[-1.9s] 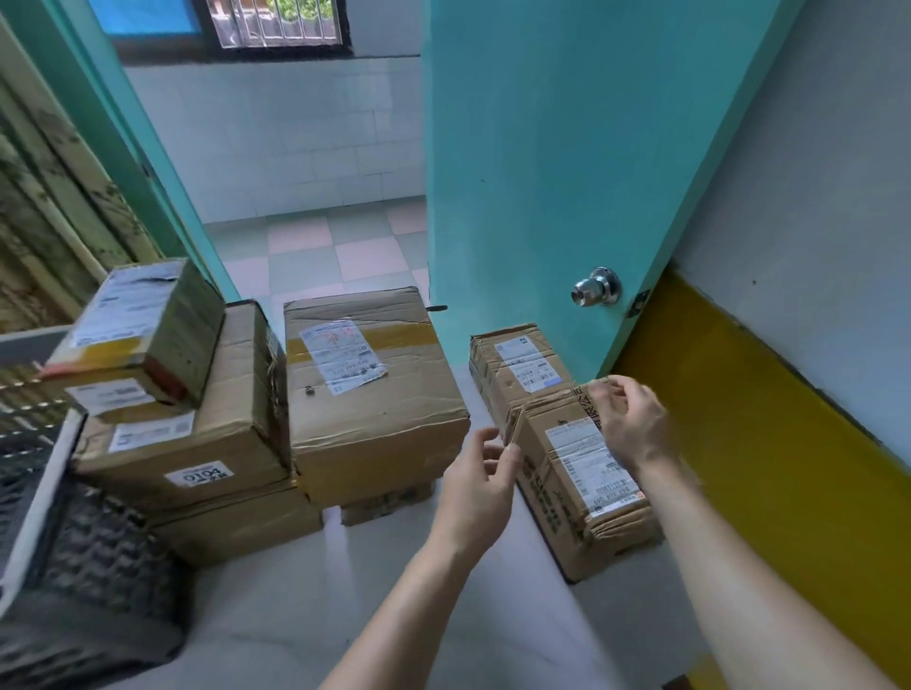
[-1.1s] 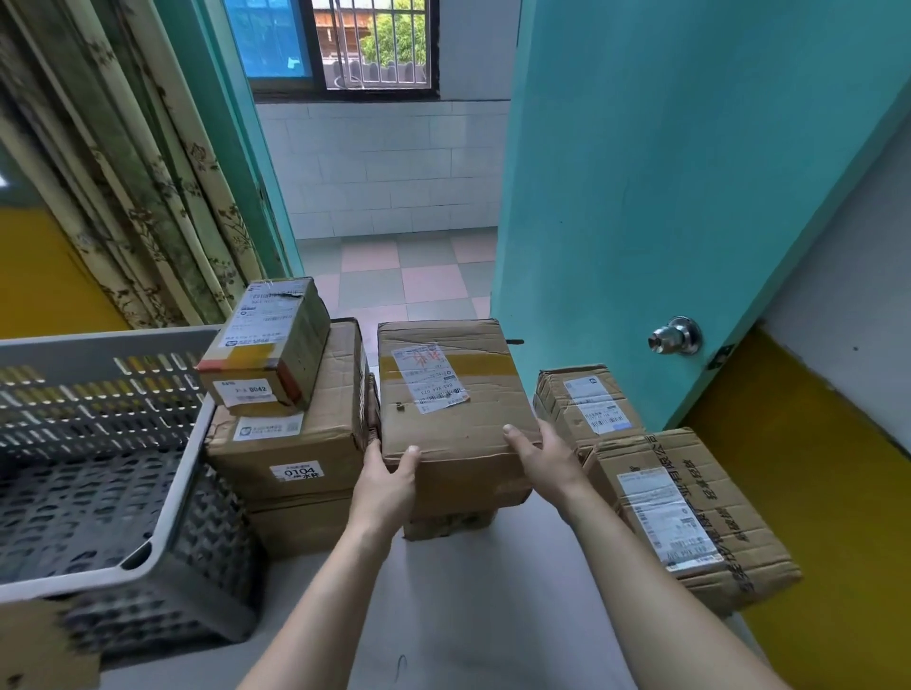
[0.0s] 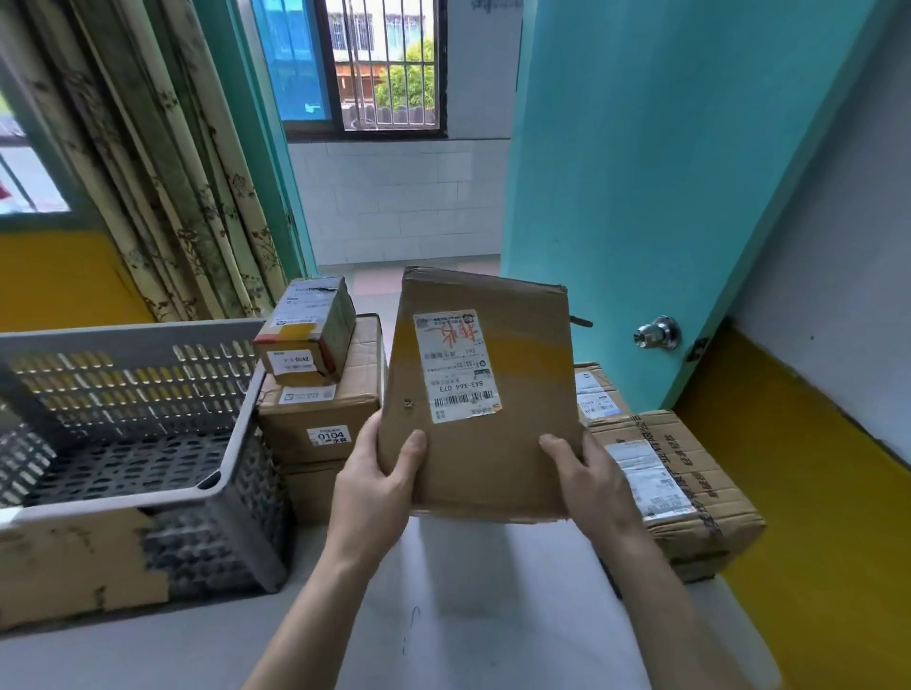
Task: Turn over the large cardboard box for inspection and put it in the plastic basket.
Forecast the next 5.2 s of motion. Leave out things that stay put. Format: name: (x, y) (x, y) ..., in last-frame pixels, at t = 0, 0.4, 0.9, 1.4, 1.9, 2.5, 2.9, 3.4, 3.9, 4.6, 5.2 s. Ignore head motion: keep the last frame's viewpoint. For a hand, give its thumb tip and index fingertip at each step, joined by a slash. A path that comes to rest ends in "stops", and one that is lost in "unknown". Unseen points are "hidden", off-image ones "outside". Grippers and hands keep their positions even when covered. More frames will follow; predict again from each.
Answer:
large cardboard box with yellow tape: (481, 396) (416, 504) (339, 675) outside outside outside outside outside outside outside outside
left hand: (419, 426)/(406, 406) (329, 507)/(309, 528) (223, 671)/(221, 629) (186, 686)/(174, 664) outside/(115, 656) (97, 679)/(114, 635) outside/(89, 647) outside/(91, 673) (58, 659)/(91, 633) (88, 660)/(77, 622) (62, 672)/(112, 600)
right hand: (545, 430)/(540, 419) (508, 537)/(502, 532) outside/(474, 659) outside/(480, 605) outside/(410, 621) outside/(396, 623) (323, 689)/(411, 573) outside/(403, 581) (378, 630)/(390, 628) (351, 636)/(361, 636) (359, 636)/(400, 622)

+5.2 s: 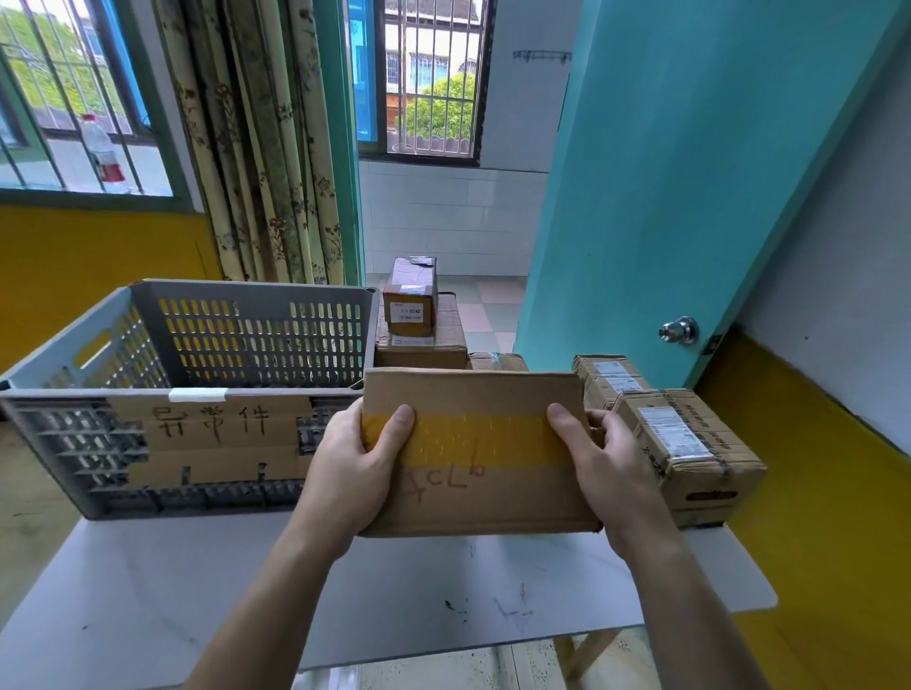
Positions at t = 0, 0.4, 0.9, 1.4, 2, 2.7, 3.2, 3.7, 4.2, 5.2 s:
large cardboard box with yellow tape: (477, 452) (476, 465) (472, 472) (471, 456) (476, 429) (466, 419) (478, 444) (489, 448) (481, 448) (466, 458)
left hand: (406, 398)/(396, 389) (408, 390)/(401, 390) (375, 383)/(372, 396) (409, 433)/(383, 391) (431, 417)/(394, 379) (407, 383)/(396, 374) (422, 391)/(407, 378) (430, 413)/(420, 385) (418, 415)/(409, 389) (406, 404)/(394, 385)
right hand: (559, 396)/(567, 409) (557, 409)/(558, 420) (552, 426)/(549, 410) (562, 430)/(568, 406) (546, 443)/(564, 424) (537, 425)/(541, 421) (551, 403)/(554, 392) (495, 422)/(602, 381) (502, 421)/(591, 377) (529, 410)/(552, 394)

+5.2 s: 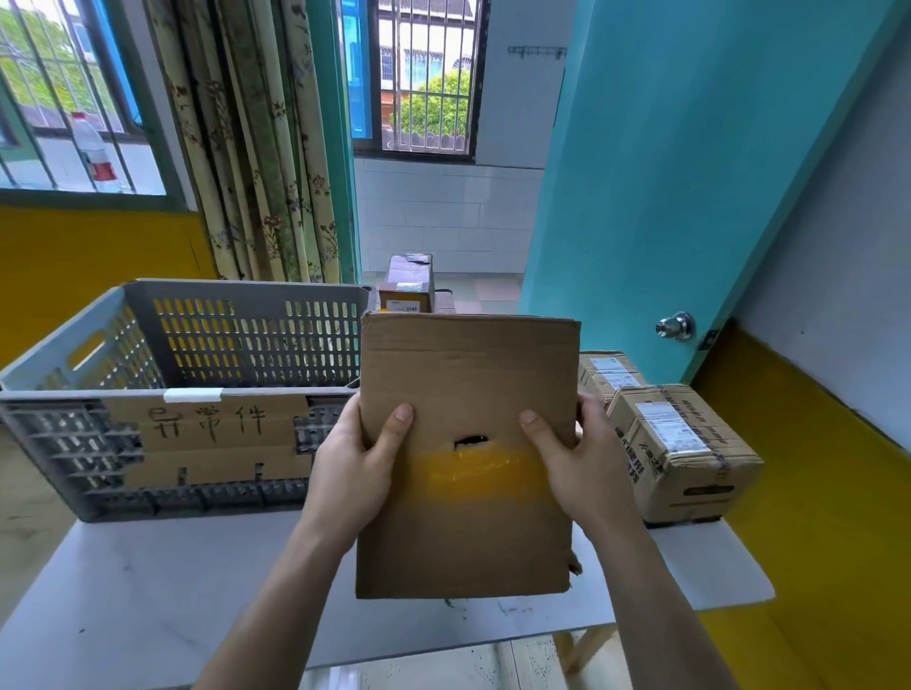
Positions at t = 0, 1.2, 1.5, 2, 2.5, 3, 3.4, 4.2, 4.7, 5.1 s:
large cardboard box with yellow tape: (467, 455) (475, 461) (470, 435) (480, 445) (482, 432) (483, 449) (494, 437) (468, 409) (470, 401) (485, 397)
left hand: (406, 401)/(393, 382) (417, 381)/(403, 384) (397, 377)/(390, 392) (417, 377)/(417, 384) (411, 363)/(387, 380) (420, 367)/(402, 375) (418, 368)/(396, 376) (412, 396)/(377, 371) (407, 403)/(378, 376) (395, 397)/(396, 377)
right hand: (530, 407)/(552, 390) (573, 374)/(568, 418) (571, 396)/(556, 420) (560, 393)/(556, 423) (559, 388)/(561, 428) (560, 392)/(560, 433) (568, 392)/(566, 390) (550, 410)/(557, 387) (572, 412)/(564, 384) (600, 423)/(591, 396)

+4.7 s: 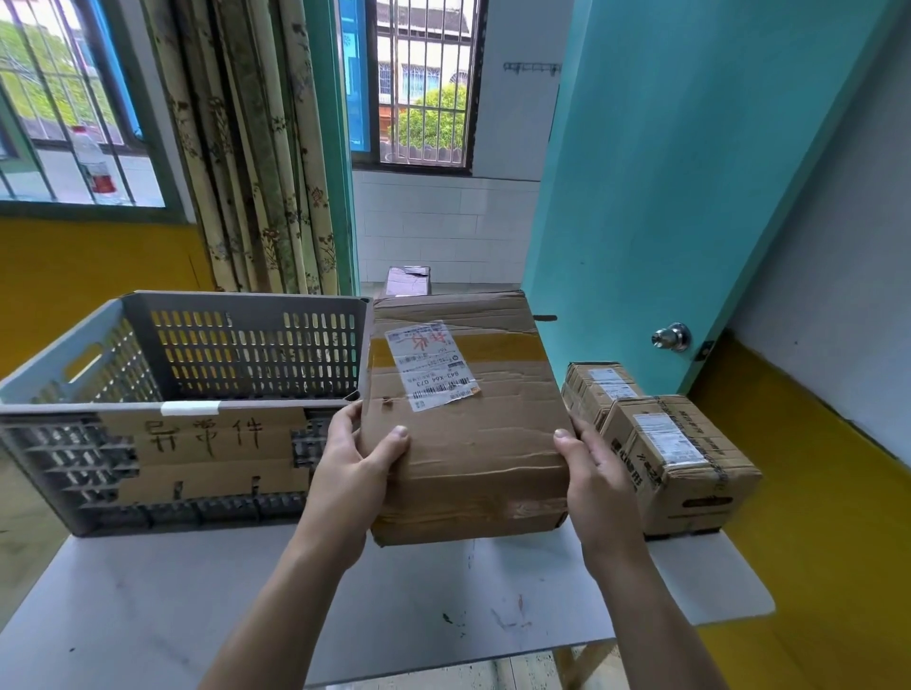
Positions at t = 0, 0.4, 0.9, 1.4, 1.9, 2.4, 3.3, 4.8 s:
large cardboard box with yellow tape: (464, 417) (479, 412) (460, 406) (465, 384) (474, 382) (461, 404) (484, 459) (493, 400)
left hand: (402, 420)/(372, 392) (390, 414)/(390, 393) (408, 406)/(368, 386) (437, 429)/(400, 394) (444, 436)/(416, 391) (433, 419)/(417, 387) (453, 424)/(430, 385) (482, 384)/(443, 365)
right hand: (565, 428)/(557, 400) (594, 438)/(585, 410) (557, 438)/(549, 423) (520, 425)/(513, 409) (529, 418)/(529, 398) (507, 431)/(513, 405) (516, 388)/(536, 364) (541, 414)/(540, 388)

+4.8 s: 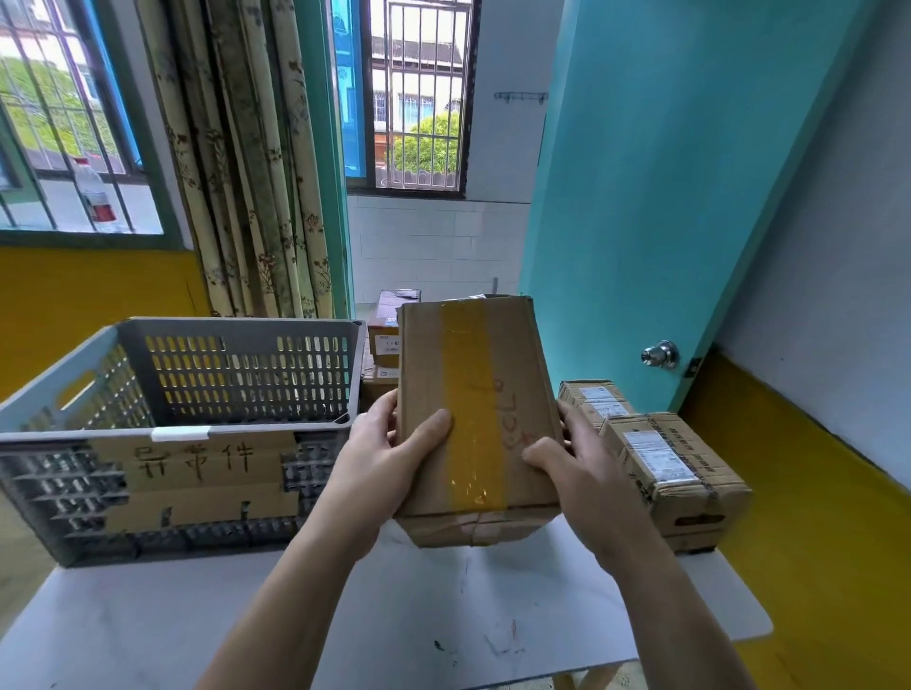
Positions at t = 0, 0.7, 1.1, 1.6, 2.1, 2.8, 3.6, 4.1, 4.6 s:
large cardboard box with yellow tape: (475, 420) (477, 483) (485, 437) (480, 416) (481, 417) (480, 410) (490, 425) (485, 442) (485, 461)
left hand: (463, 404)/(428, 385) (405, 354)/(420, 391) (445, 424)/(441, 409) (438, 412)/(433, 418) (431, 404)/(433, 424) (426, 405)/(424, 407) (457, 447)/(435, 414) (459, 420)/(439, 405) (456, 397)/(427, 420)
right hand: (522, 433)/(521, 407) (493, 492)/(527, 414) (551, 407)/(555, 420) (530, 426)/(532, 419) (535, 426)/(545, 425) (524, 443)/(528, 419) (526, 426)/(534, 414) (526, 417)/(537, 423) (528, 407)/(529, 393)

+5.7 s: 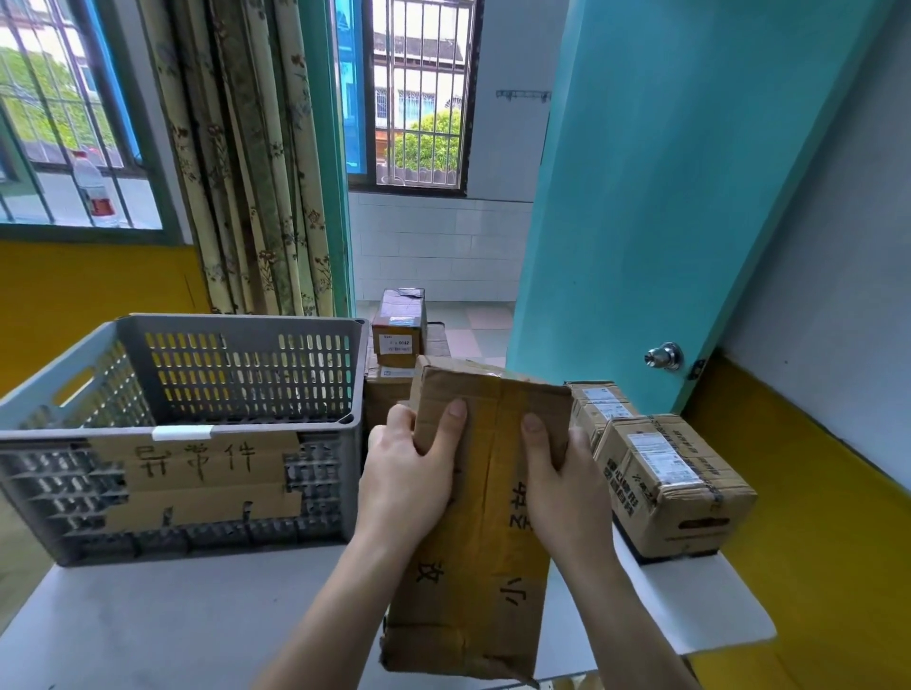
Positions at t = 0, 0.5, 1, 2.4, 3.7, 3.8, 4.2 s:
large cardboard box with yellow tape: (478, 512) (502, 482) (502, 474) (436, 317) (194, 305) (185, 317) (168, 361)
left hand: (453, 394)/(435, 416) (486, 470)/(459, 402) (479, 475)/(449, 407) (373, 308)/(382, 311) (127, 268)/(128, 270) (123, 280)/(125, 282) (120, 344)/(119, 333)
right hand: (535, 411)/(532, 433) (562, 406)/(560, 401) (558, 403)/(565, 399) (509, 310)/(500, 323) (209, 300)/(268, 284) (198, 314)/(267, 288) (165, 371)/(248, 325)

